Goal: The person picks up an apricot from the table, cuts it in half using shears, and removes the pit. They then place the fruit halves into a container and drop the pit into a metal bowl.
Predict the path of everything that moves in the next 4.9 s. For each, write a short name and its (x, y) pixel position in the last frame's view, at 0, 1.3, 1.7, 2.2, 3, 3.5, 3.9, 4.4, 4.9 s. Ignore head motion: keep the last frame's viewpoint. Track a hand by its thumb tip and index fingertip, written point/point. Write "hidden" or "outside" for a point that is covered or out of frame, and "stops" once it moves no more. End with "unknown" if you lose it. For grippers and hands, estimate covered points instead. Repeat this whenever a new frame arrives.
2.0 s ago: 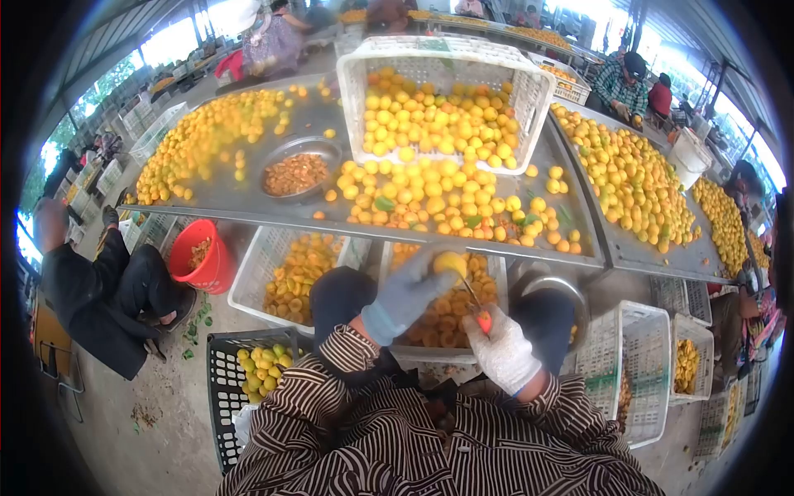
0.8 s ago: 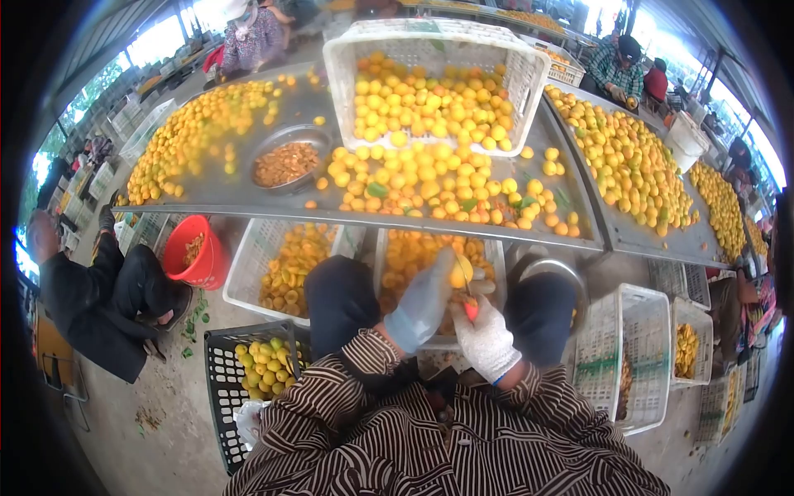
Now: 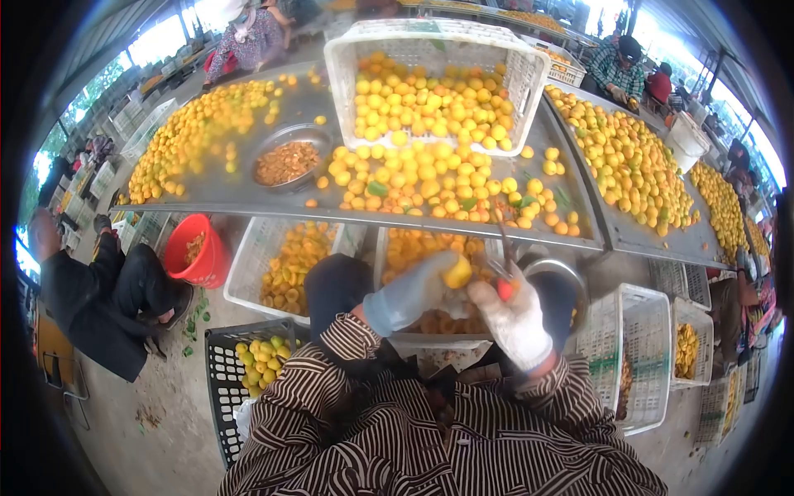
red-handled curved cutting tool: (506, 267) (501, 245) (526, 241) (522, 240) (594, 219) (576, 232) (576, 230) (579, 226) (547, 212)
yellow apricot: (455, 272) (467, 264) (459, 259) (466, 273) (475, 288) (478, 295) (482, 297) (479, 299) (462, 278)
left hand: (446, 244)/(474, 269) (447, 264)/(452, 229) (413, 225)/(454, 253) (451, 248)/(476, 262) (471, 264)/(487, 279) (475, 281)/(477, 273) (478, 280)/(479, 277) (475, 270)/(483, 288) (455, 253)/(471, 272)
right hand: (476, 287)/(474, 266) (495, 251)/(479, 275) (516, 249)/(492, 272) (504, 253)/(490, 272) (555, 208)/(536, 230) (530, 224)/(526, 249) (527, 223)/(525, 254) (544, 218)/(538, 249) (511, 220)/(501, 233)

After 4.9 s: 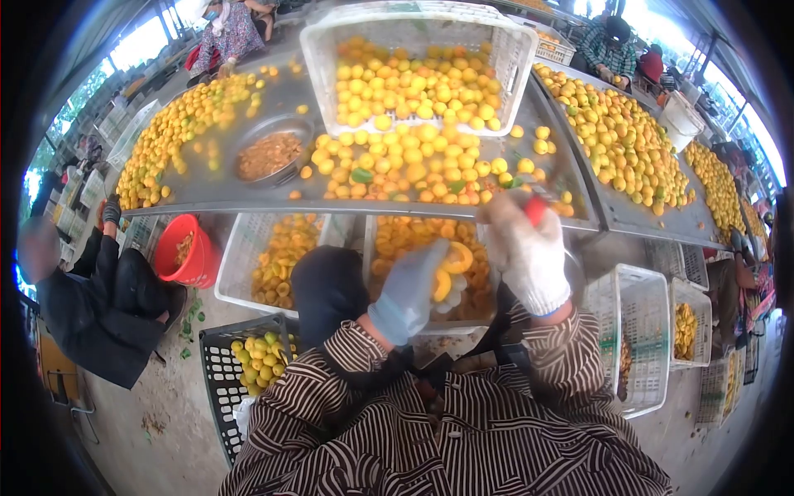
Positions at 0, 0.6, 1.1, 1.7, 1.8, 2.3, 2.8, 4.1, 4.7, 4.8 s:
red-handled curved cutting tool: (540, 196) (526, 205) (580, 216) (491, 237) (463, 239) (495, 236) (520, 227) (585, 238) (482, 252) (477, 259)
yellow apricot: (450, 268) (435, 255) (433, 282) hidden hidden hidden hidden hidden hidden hidden
yellow apricot: hidden hidden hidden hidden hidden hidden hidden (453, 114) (433, 253) (432, 258)
left hand: (442, 242)/(461, 260) (427, 231)/(452, 242) (430, 263)/(441, 270) (464, 228)/(485, 249) (458, 227)/(474, 248) (278, 126)/(301, 125) (423, 142)/(413, 132) (448, 104)/(452, 113) (418, 249)/(445, 235) (420, 263)/(445, 241)
right hand: (500, 205)/(489, 220) (490, 225)/(485, 222) (543, 228)/(540, 237) (483, 262)/(490, 251) (463, 266)/(473, 250) (488, 254)/(497, 241) (508, 246)/(508, 237) (549, 244)/(551, 236) (475, 280)/(469, 282) (466, 288)/(464, 288)

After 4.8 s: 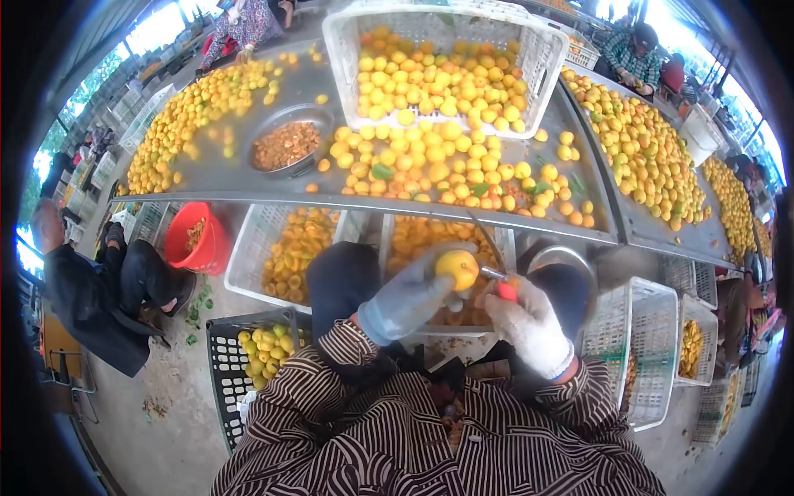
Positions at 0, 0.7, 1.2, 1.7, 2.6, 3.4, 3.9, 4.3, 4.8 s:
red-handled curved cutting tool: (502, 273) (501, 268) (517, 260) (530, 277) (489, 274) (478, 285) (463, 302) (454, 308) (468, 299)
yellow apricot: (457, 269) (468, 267) (487, 259) (451, 249) (454, 238) (445, 239) (433, 271) (431, 279) (448, 275)
left hand: (445, 275)/(470, 250) (484, 284)/(483, 252) (498, 286)/(498, 244) (436, 254)/(462, 225) (425, 225)/(473, 223) (422, 216)/(456, 224) (415, 251)/(442, 246) (401, 254)/(460, 275) (432, 254)/(457, 263)
right hand: (490, 302)/(487, 302) (484, 287)/(485, 279) (489, 304)/(478, 310) (489, 319)/(484, 315) (479, 297)/(486, 295) (466, 309)/(475, 309) (461, 325)/(471, 320) (445, 323)/(456, 317) (458, 318)/(468, 314)

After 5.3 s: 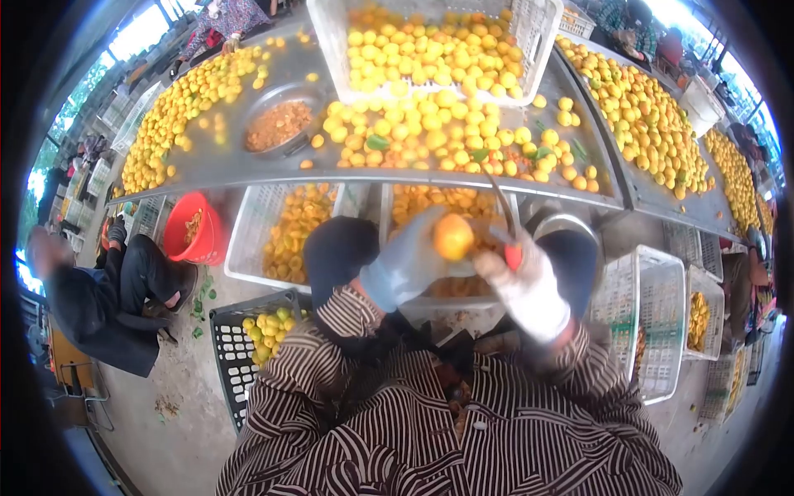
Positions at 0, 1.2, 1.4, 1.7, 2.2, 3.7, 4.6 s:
red-handled curved cutting tool: (511, 237) (525, 186) (530, 187) (522, 199) (551, 208) (617, 210) (638, 210)
yellow apricot: (453, 237) (489, 210) (475, 213) (480, 232) (435, 255) (492, 254) (523, 247)
brown apricot pit: hidden hidden (455, 216) hidden hidden (496, 253) (525, 241)
left hand: (456, 222)/(466, 218) (485, 216)/(484, 176) (446, 192)/(471, 189) (483, 221)/(483, 204) (432, 253)/(422, 245) (492, 260)/(503, 236) (530, 242)/(523, 218)
right hand: (475, 261)/(483, 230) (513, 196)/(481, 211) (535, 199)/(502, 215) (517, 216)/(501, 242) (535, 228)/(532, 236) (584, 186)/(560, 225) (605, 176)/(584, 218)

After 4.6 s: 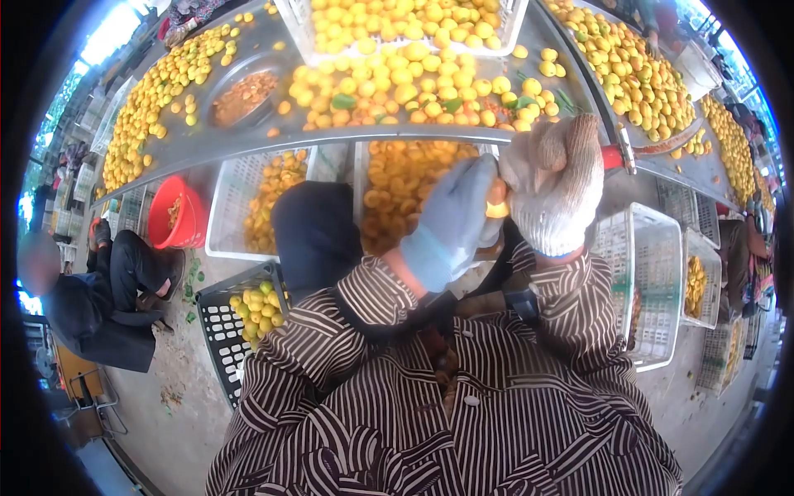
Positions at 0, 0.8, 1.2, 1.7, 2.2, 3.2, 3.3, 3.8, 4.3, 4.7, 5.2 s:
red-handled curved cutting tool: (630, 154) (501, 131) (581, 151) (639, 180) (614, 159) (565, 126) (595, 92) (574, 69) (566, 67) (533, 96) (445, 195)
yellow apricot: (495, 198) (477, 133) (478, 138) hidden hidden hidden hidden hidden hidden hidden hidden
yellow apricot: hidden hidden hidden hidden hidden hidden hidden hidden hidden (410, 114) (409, 196)
brown apricot pit: (498, 192) (483, 132) (540, 132) (594, 161) (572, 148) hidden hidden hidden hidden hidden hidden
left hand: (502, 192)/(494, 166) (485, 143)/(478, 130) (470, 112)/(490, 126) (475, 188)/(470, 179) (471, 192)/(465, 180) (241, 53)/(270, 51) (276, 55)/(302, 57) (450, 85)/(438, 82) (461, 85)/(444, 71) (397, 107)/(422, 102) (418, 218)/(420, 170)
right hand: (587, 112)/(563, 162) (470, 153)/(476, 126) (523, 143)/(536, 123) (581, 166)/(589, 152) (565, 150)/(571, 138) (526, 120)/(531, 117) (548, 82)/(548, 85) (539, 63)/(535, 66) (534, 66)/(531, 68) (518, 117)/(515, 111) (440, 222)/(448, 215)

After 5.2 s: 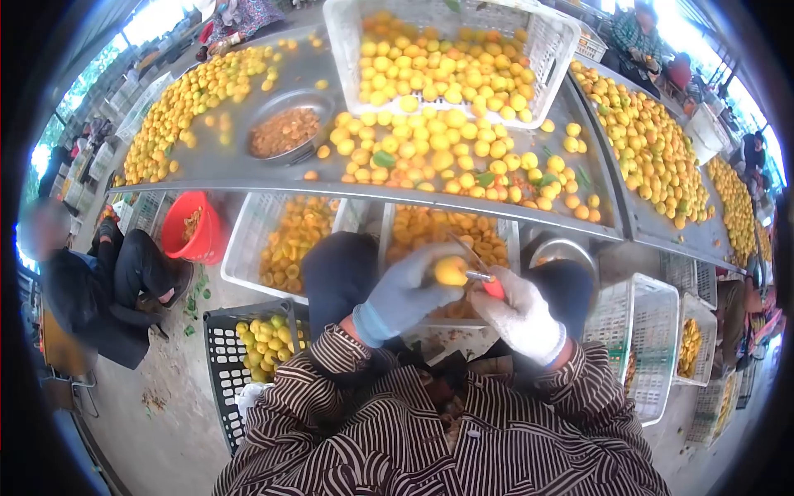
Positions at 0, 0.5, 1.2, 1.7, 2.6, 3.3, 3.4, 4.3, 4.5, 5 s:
red-handled curved cutting tool: (483, 275) (474, 295) (483, 294) (510, 293) (487, 292) (473, 297) (476, 295) (478, 297) (477, 296) (505, 289)
yellow apricot: (450, 272) (450, 294) (461, 300) (441, 272) (458, 262) (452, 267) (455, 268) (464, 273) (466, 274) (477, 295)
left hand: (456, 292)/(462, 249) (464, 311)/(463, 277) (471, 323)/(466, 276) (413, 272)/(461, 248) (430, 243)/(479, 245) (423, 250)/(473, 254) (432, 249)/(473, 253) (441, 249)/(491, 270) (446, 248)/(498, 283) (474, 276)/(496, 278)
right hand: (476, 298)/(482, 292) (472, 310)/(481, 296) (466, 319)/(463, 311) (481, 316)/(485, 303) (472, 309)/(481, 301) (464, 313)/(475, 311) (468, 314)/(479, 312) (465, 313)/(476, 309) (466, 311)/(475, 303) (484, 309)/(474, 272)

